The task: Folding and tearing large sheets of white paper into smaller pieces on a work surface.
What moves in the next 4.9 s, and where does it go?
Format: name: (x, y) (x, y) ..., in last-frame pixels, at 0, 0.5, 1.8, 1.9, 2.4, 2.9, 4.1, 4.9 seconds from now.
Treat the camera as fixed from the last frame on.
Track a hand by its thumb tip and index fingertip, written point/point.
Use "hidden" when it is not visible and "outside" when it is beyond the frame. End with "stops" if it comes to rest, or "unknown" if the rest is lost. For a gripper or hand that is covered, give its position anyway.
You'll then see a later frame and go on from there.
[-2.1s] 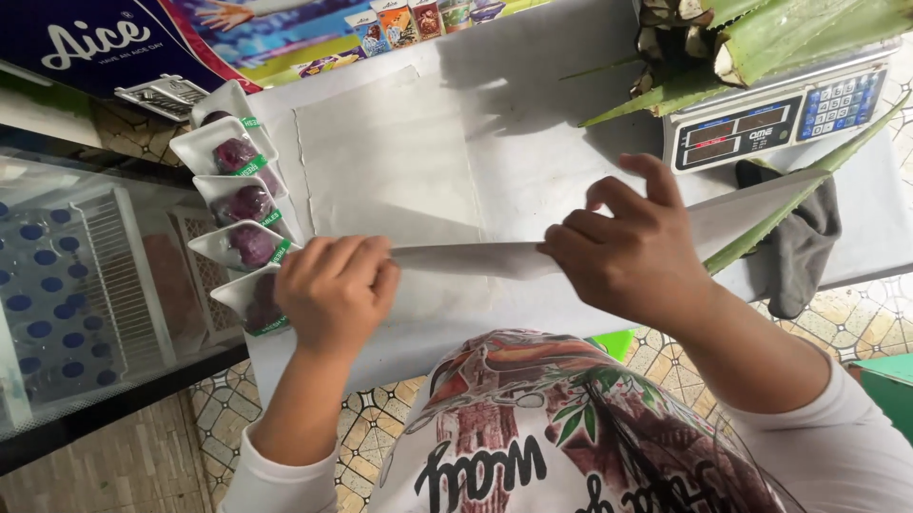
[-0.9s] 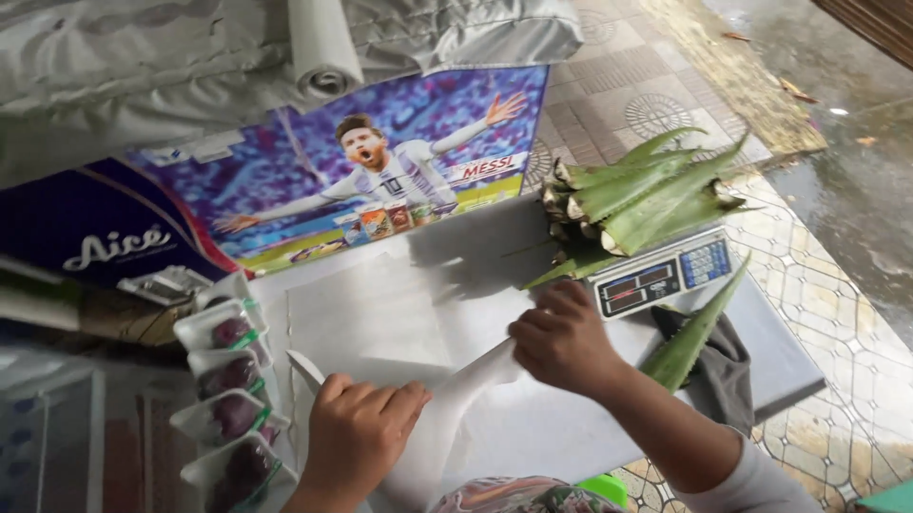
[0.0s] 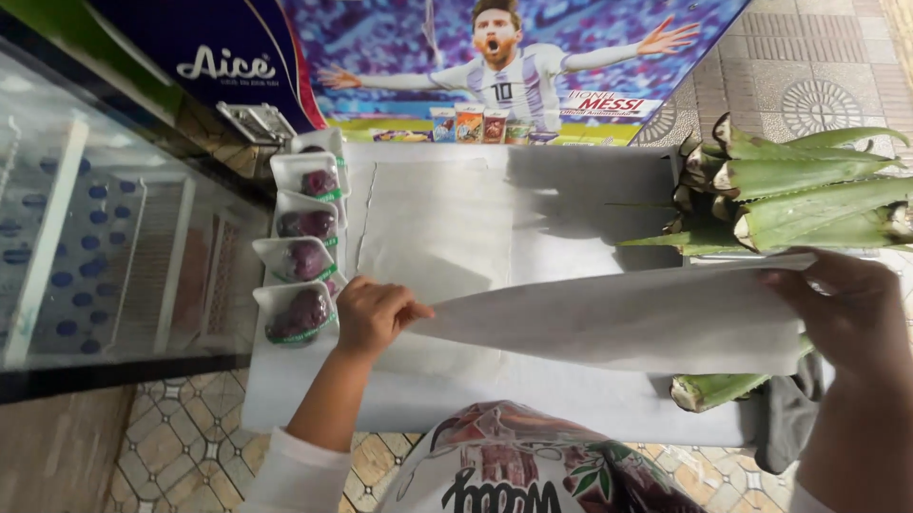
large white paper sheet: (613, 316) (686, 314) (522, 220) (526, 224) (504, 227) (542, 237) (518, 263) (516, 265)
left hand: (435, 314)/(399, 313) (559, 406)/(555, 292) (428, 259)/(420, 253) (428, 258)/(421, 247) (431, 276)/(411, 264) (390, 235)/(390, 235) (495, 191)/(493, 190) (498, 183)/(495, 186)
right hand: (768, 276)/(771, 267) (709, 271)/(730, 188) (509, 324)/(515, 294) (490, 316)/(506, 273) (535, 220)/(531, 213) (730, 176)/(728, 168) (543, 184)/(535, 173) (506, 188)/(508, 196)

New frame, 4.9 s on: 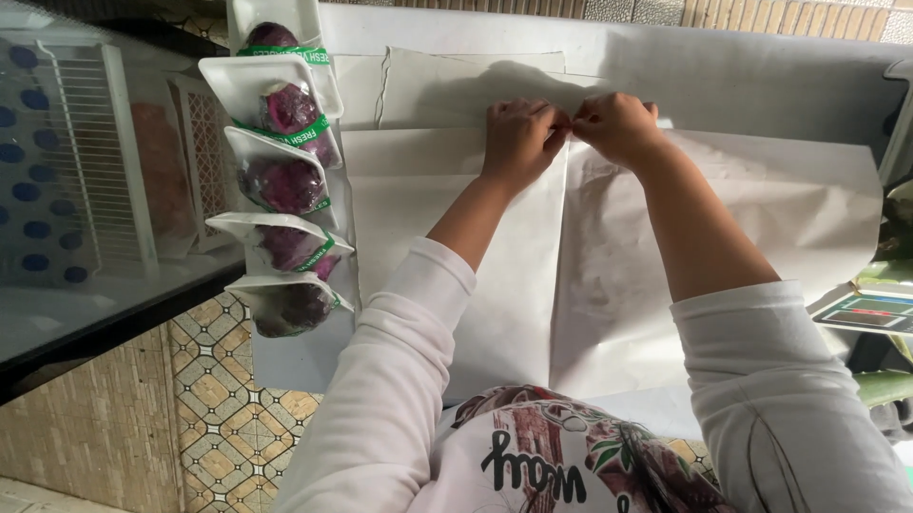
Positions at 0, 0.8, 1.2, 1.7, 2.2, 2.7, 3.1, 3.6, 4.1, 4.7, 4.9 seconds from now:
large white paper sheet: (571, 256) (578, 251) (589, 240) (581, 235) (588, 240) (589, 248) (591, 243) (591, 250) (597, 245) (593, 255) (594, 259)
left hand: (566, 129)/(560, 130) (532, 129)/(541, 135) (554, 163)/(549, 126) (548, 161)/(548, 119) (551, 161)/(547, 121) (554, 167)/(553, 130) (541, 146)/(505, 116) (549, 152)/(505, 120) (548, 174)/(509, 143) stops
right hand: (576, 127)/(577, 138) (774, 144)/(811, 149) (854, 96)/(864, 81) (847, 137)/(844, 149) (872, 170)/(860, 193) (836, 224)/(863, 259) (833, 235)/(846, 285) (824, 256)/(833, 301) (843, 216)/(870, 258) (807, 295)/(809, 306) (796, 306)/(796, 331)

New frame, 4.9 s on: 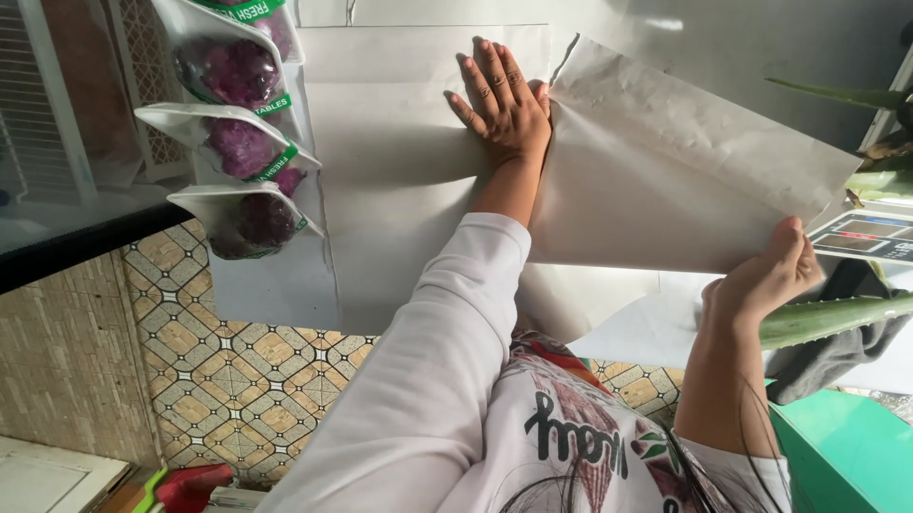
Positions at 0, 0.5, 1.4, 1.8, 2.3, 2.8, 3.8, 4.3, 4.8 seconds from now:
large white paper sheet: (585, 178) (589, 175) (594, 181) (599, 179) (593, 182) (599, 191) (601, 195) (623, 179) (613, 180)
left hand: (541, 76)/(498, 45) (540, 80)/(499, 46) (544, 103)/(491, 67) (542, 118)/(488, 84) (541, 120)/(488, 84) (540, 141)/(485, 106) (540, 154)/(486, 114) (543, 119)/(508, 71) (551, 140)/(505, 106)
right hand: (793, 225)/(789, 252) (796, 236)/(775, 263) (829, 211)/(812, 260) (840, 200)/(823, 251) (861, 224)/(828, 213) (788, 204)/(800, 224) (764, 298)/(766, 253) (836, 128)/(887, 104) (859, 168)/(840, 181)

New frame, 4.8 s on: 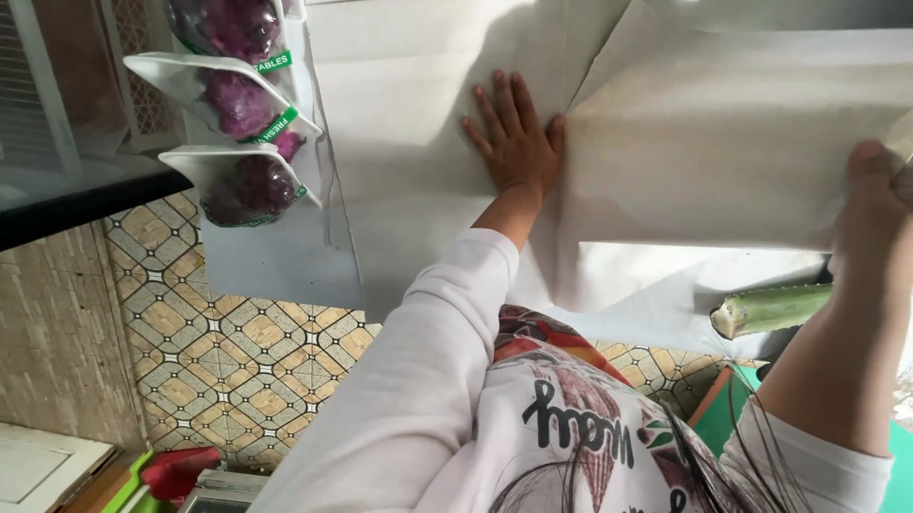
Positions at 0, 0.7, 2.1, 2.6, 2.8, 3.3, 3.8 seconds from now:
large white paper sheet: (621, 157) (665, 158) (663, 155) (670, 155) (670, 157) (686, 171) (695, 170)
left hand: (559, 114)/(514, 76) (559, 59)/(531, 2) (568, 97)/(526, 48) (520, 107)/(534, 70) (520, 93)/(528, 80) (566, 130)/(531, 78) (561, 133)/(530, 78)
right hand: (870, 146)/(849, 160) (866, 167)/(849, 197) (884, 191)/(862, 228) (803, 240)/(812, 204) (819, 228)/(794, 264) (891, 205)/(863, 224) (860, 246)/(881, 179)

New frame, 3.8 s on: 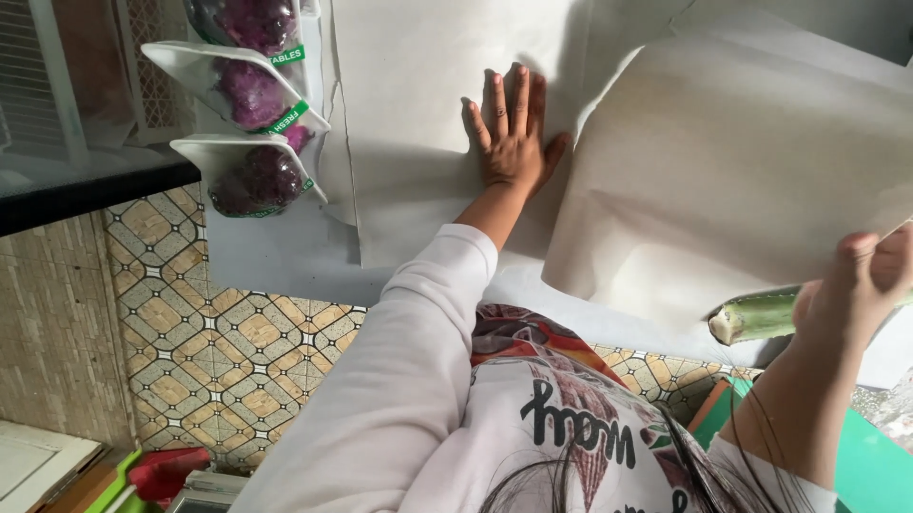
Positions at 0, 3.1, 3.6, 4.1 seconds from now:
large white paper sheet: (699, 171) hidden (735, 85) (630, 114)
left hand: (567, 134)/(538, 79) (567, 244)/(582, 201) (660, 355)/(642, 254) (524, 205)/(509, 195)

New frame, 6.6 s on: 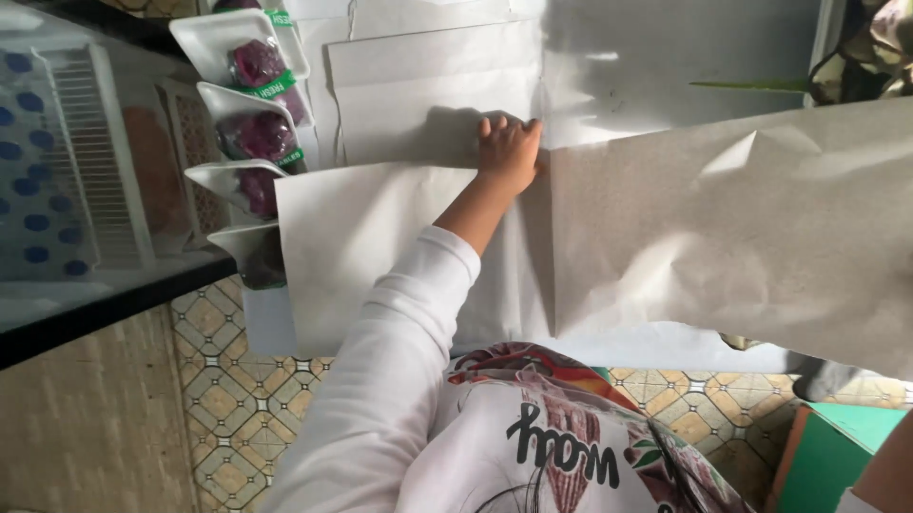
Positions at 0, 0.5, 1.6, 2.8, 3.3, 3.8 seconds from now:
large white paper sheet: (571, 242) (616, 174) (679, 165) (638, 386) (680, 396) (624, 237)
left hand: (536, 168)/(533, 138) (493, 165)/(483, 165) (579, 217)/(566, 226) (478, 312)/(454, 301) (478, 312)/(446, 308) (575, 95)/(556, 65)

